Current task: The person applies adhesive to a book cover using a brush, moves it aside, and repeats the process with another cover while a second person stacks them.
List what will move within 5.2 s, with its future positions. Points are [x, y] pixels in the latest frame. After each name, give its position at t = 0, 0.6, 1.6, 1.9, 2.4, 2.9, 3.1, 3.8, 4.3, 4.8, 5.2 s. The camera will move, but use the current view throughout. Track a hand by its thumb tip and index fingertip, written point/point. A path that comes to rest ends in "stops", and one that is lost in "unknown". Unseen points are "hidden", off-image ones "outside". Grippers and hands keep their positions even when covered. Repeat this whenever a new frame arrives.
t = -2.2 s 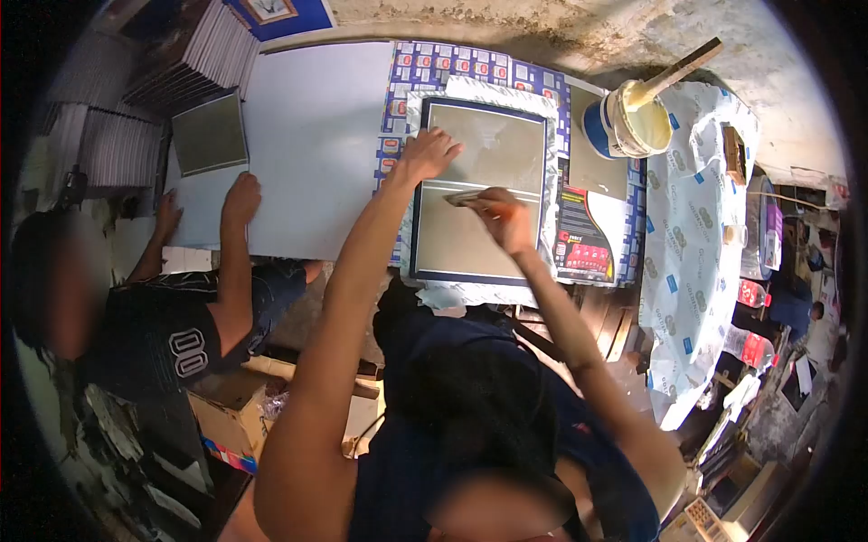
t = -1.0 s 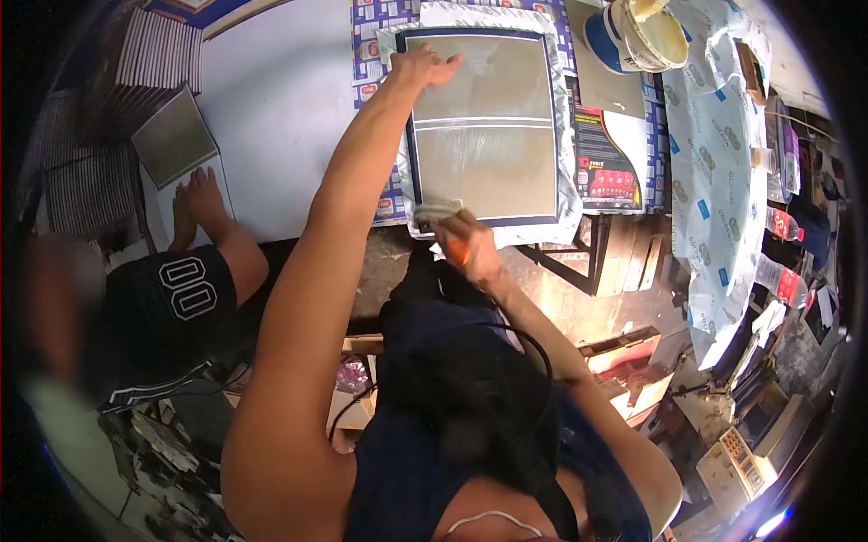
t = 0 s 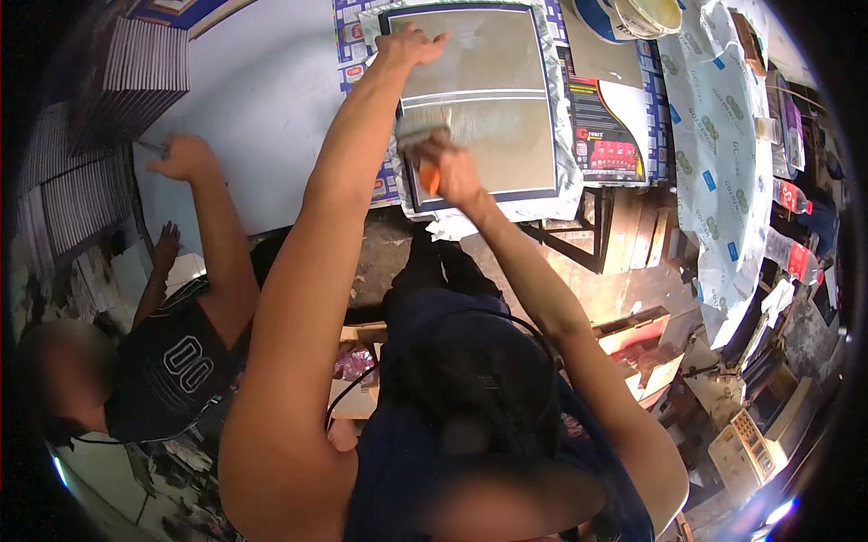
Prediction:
glue brush with orange handle: [426, 146] [453, 182] [579, 200] [500, 182] [492, 183] [553, 174] [488, 129] [564, 173] [601, 196] [535, 130] [541, 7]
left hand: [447, 36]/[419, 36] [450, 40]/[422, 36] [446, 240]/[433, 203] [445, 237]/[432, 201] [444, 238]/[433, 203] [445, 240]/[435, 202] [443, 240]/[433, 201] [447, 237]/[437, 200] [443, 240]/[434, 203] [491, 217]/[494, 177] [509, 208]/[491, 176]
right hand: [426, 163]/[416, 146] [460, 204]/[451, 195] [575, 197]/[582, 203] [499, 190]/[509, 186] [486, 185]/[495, 187] [548, 174]/[554, 171] [485, 131]/[493, 131] [569, 172]/[573, 177] [599, 196]/[609, 196] [537, 133]/[540, 124] [539, 1]/outside

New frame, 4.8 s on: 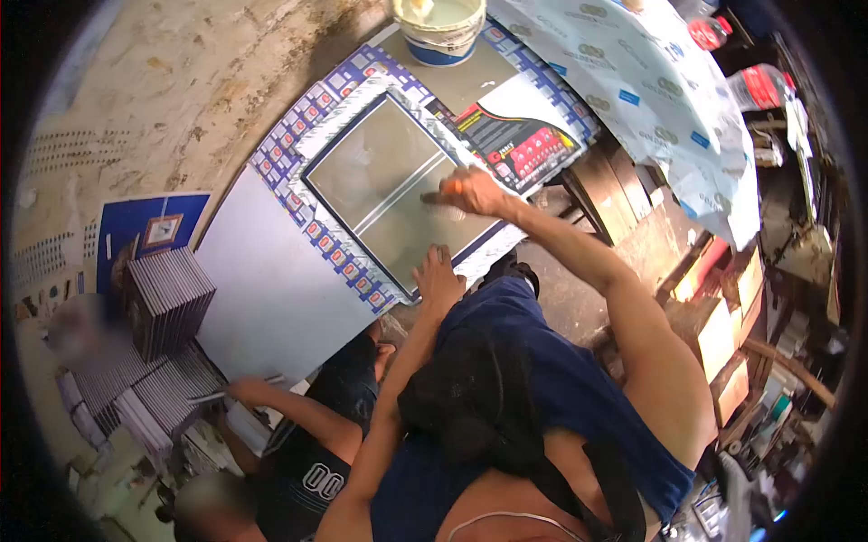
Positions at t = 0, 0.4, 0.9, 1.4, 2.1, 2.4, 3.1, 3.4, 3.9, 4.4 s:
glue brush with orange handle: [443, 194] [382, 95] [319, 104] [309, 172] [326, 222] [411, 195] [372, 162] [456, 105] [578, 152] [524, 204]
navy-edged book cover with grey boards: [399, 192] [399, 192] [399, 192] [399, 192] [399, 192] [399, 192] [399, 192] [403, 194] [393, 198] [356, 231]
left hand: [458, 277]/[443, 247] [468, 262]/[441, 247] [469, 258]/[440, 246] [466, 253]/[438, 247] [427, 248]/[393, 258] [433, 255]/[391, 262] [425, 252]/[393, 260] [354, 234]/[345, 241] [343, 238]/[339, 244] [309, 272]/[308, 275]
right hand: [446, 195]/[445, 186] [376, 94]/[377, 87] [321, 108]/[325, 99] [309, 179]/[304, 174] [328, 216]/[322, 226] [408, 187]/[405, 189] [376, 162]/[368, 156] [462, 89]/[458, 87] [598, 155]/[590, 149] [537, 205]/[539, 193]

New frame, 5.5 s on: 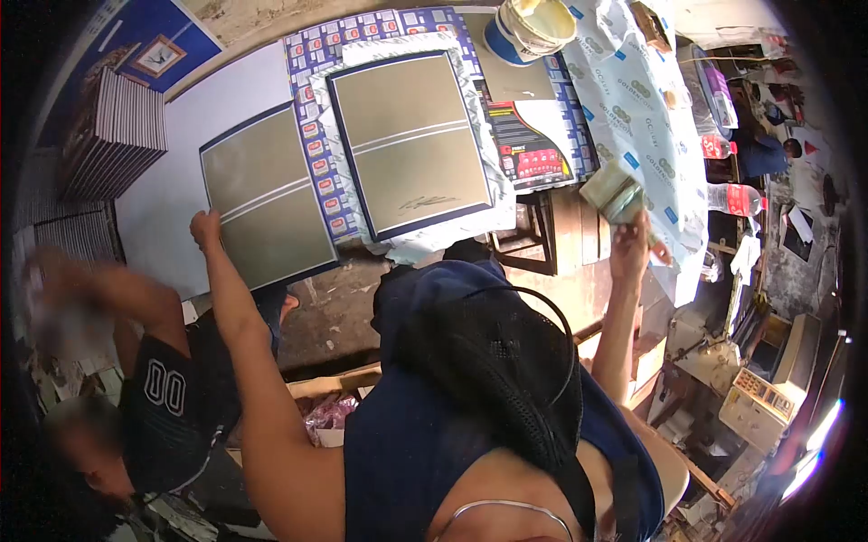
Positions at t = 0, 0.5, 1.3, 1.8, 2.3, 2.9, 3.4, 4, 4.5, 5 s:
glue brush with orange handle: [621, 203] outside outside outside [404, 84] [466, 60] [441, 35] [396, 61] [352, 39] [336, 72]
navy-edged book cover with grey boards: [266, 199] [261, 198] [159, 214] stops
left hand: [213, 210]/[204, 212] [294, 285]/[280, 281] [406, 354]/[396, 358] [415, 272]/[391, 273] [438, 194]/[381, 174] stops
right hand: [643, 216]/[636, 205] outside outside outside [404, 77]/[403, 74] [462, 60]/[464, 62] [439, 39]/[442, 32] [399, 57]/[393, 53] [357, 47]/[355, 41] [345, 68]/[337, 62]

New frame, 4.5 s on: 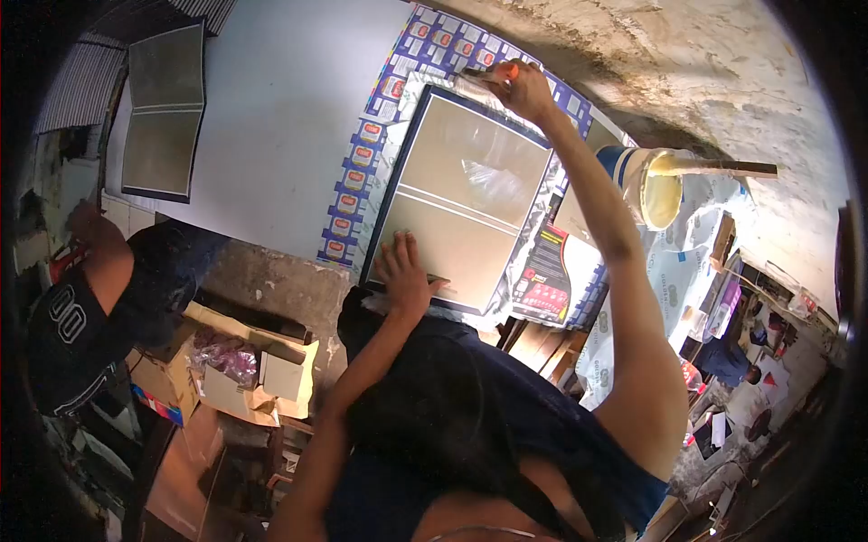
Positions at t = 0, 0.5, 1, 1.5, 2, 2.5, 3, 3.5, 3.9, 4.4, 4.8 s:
glue brush with orange handle: [488, 76] [446, 104] [437, 213] [432, 198] [451, 224] [497, 222] [522, 198] [518, 137] [460, 105] [440, 87] [414, 146]
left hand: [445, 284]/[408, 236] [444, 284]/[407, 235] [447, 285]/[381, 255] [448, 287]/[381, 266] [447, 288]/[383, 269] [443, 295]/[383, 271] [443, 297]/[385, 270] [442, 295]/[382, 268] stops
right hand: [487, 89]/[490, 80] [459, 108]/[456, 93] [445, 225]/[438, 220] [434, 216]/[434, 199] [453, 232]/[450, 221] [491, 218]/[504, 213] [532, 196]/[532, 191] [525, 135]/[527, 129] [463, 103]/[461, 92] [448, 97]/[445, 84] [420, 158]/[412, 150]

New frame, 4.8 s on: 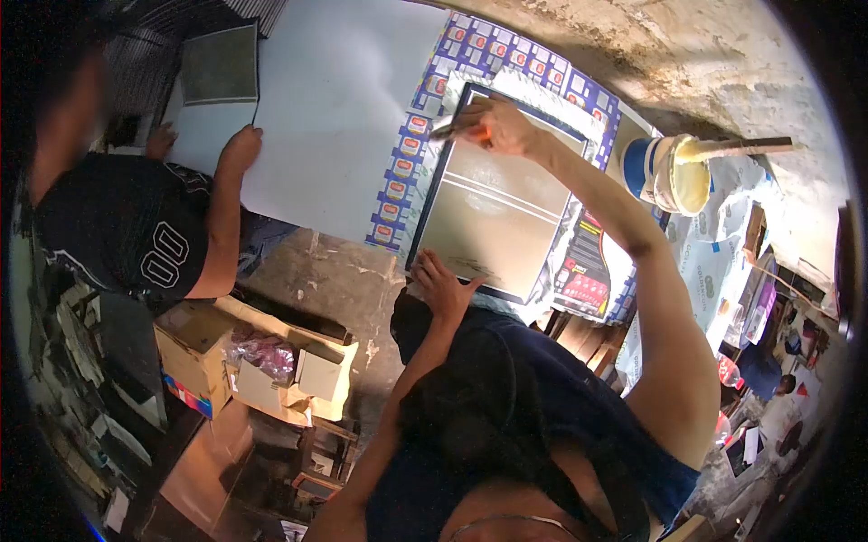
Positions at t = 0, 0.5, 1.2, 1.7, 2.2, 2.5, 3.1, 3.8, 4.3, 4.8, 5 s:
glue brush with orange handle: [458, 131] [572, 242] [725, 182] [739, 187] [554, 246] [468, 237] [426, 274] [484, 212] [444, 273] [429, 309] [465, 264]
left hand: [481, 281]/[425, 251] [485, 281]/[430, 252] [400, 294]/[367, 283] [386, 328]/[373, 325] [474, 188]/[462, 182] [508, 159]/[485, 145] [514, 148]/[489, 138] [511, 154]/[496, 141] stops
right hand: [465, 142]/[457, 136] [576, 251]/[573, 243] [734, 174]/[732, 175] [749, 172]/[745, 189] [555, 247]/[553, 238] [468, 245]/[467, 229] [430, 279]/[428, 270] [487, 226]/[486, 216] [437, 290]/[436, 275] [434, 323]/[428, 306] [468, 275]/[465, 255]

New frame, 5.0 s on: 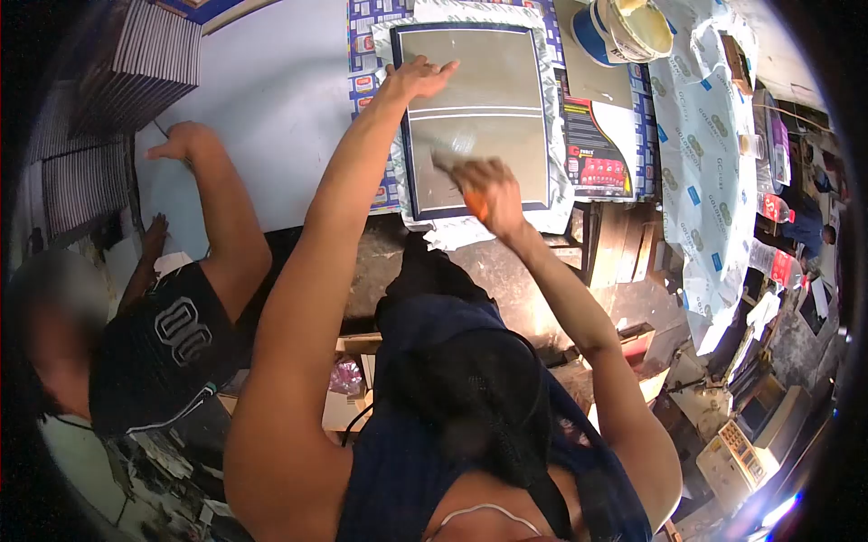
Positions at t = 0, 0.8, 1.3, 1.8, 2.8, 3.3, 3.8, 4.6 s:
glue brush with orange handle: [460, 179] [465, 177] [480, 156] [558, 221] [550, 200] [501, 198] [537, 184] [562, 89]
left hand: [459, 65]/[439, 63] [464, 68]/[443, 66] [466, 76]/[438, 65] [442, 189]/[428, 169] [451, 245]/[436, 209] [451, 246]/[438, 212] [449, 247]/[436, 209] [447, 243]/[431, 211]
right hand: [468, 189]/[456, 170] [470, 193]/[460, 184] [485, 169]/[471, 158] [556, 223]/[562, 216] [551, 191]/[553, 203] [496, 193]/[502, 193] [528, 188]/[535, 189] [554, 90]/[560, 96]

